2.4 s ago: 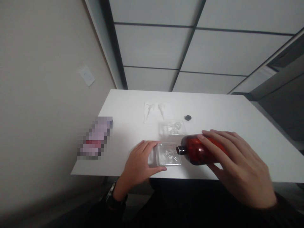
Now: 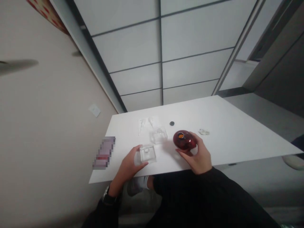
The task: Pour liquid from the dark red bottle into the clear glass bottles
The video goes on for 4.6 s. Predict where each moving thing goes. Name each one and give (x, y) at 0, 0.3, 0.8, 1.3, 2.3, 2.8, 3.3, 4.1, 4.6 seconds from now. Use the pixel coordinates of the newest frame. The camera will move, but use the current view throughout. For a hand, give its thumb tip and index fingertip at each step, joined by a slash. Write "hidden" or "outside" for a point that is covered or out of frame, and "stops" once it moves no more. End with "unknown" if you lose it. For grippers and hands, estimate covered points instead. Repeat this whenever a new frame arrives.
clear square glass bottle: (147, 154) (144, 147) (146, 138) (151, 137) (151, 149) stops
clear square glass bottle: (159, 136) (159, 136) (159, 136) (159, 136) (165, 149) stops
left hand: (145, 162)/(141, 146) (144, 154)/(139, 140) (147, 145)/(143, 130) (157, 141)/(154, 123) (159, 158)/(154, 133) stops
right hand: (178, 147)/(189, 132) (178, 150)/(188, 135) (182, 149)/(192, 134) (182, 149)/(191, 135) (185, 141)/(178, 131) (184, 139)/(175, 129) (185, 139)/(174, 129) stops

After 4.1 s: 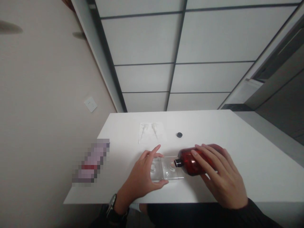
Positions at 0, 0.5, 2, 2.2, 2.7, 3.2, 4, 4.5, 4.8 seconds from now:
dark red bottle: (200, 160) (200, 159) (202, 157) (203, 156) (204, 156) (204, 156) (206, 155) stops
right hand: (202, 161)/(193, 151) (202, 162)/(191, 151) (206, 159)/(191, 151) (205, 158)/(192, 150) (207, 158)/(193, 150) stops

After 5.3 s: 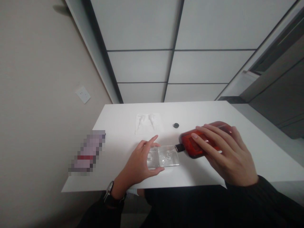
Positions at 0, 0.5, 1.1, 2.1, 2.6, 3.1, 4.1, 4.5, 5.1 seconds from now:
dark red bottle: (205, 140) (206, 139) (204, 140) (203, 139) (204, 138) (202, 138) (201, 136) (201, 136) (192, 140)
right hand: (204, 142)/(192, 133) (206, 141)/(193, 136) (204, 142)/(191, 136) (206, 141)/(190, 137) (206, 141)/(189, 136) (204, 141)/(186, 136) (204, 141)/(183, 135) (205, 142)/(183, 137) (194, 144)/(177, 138)

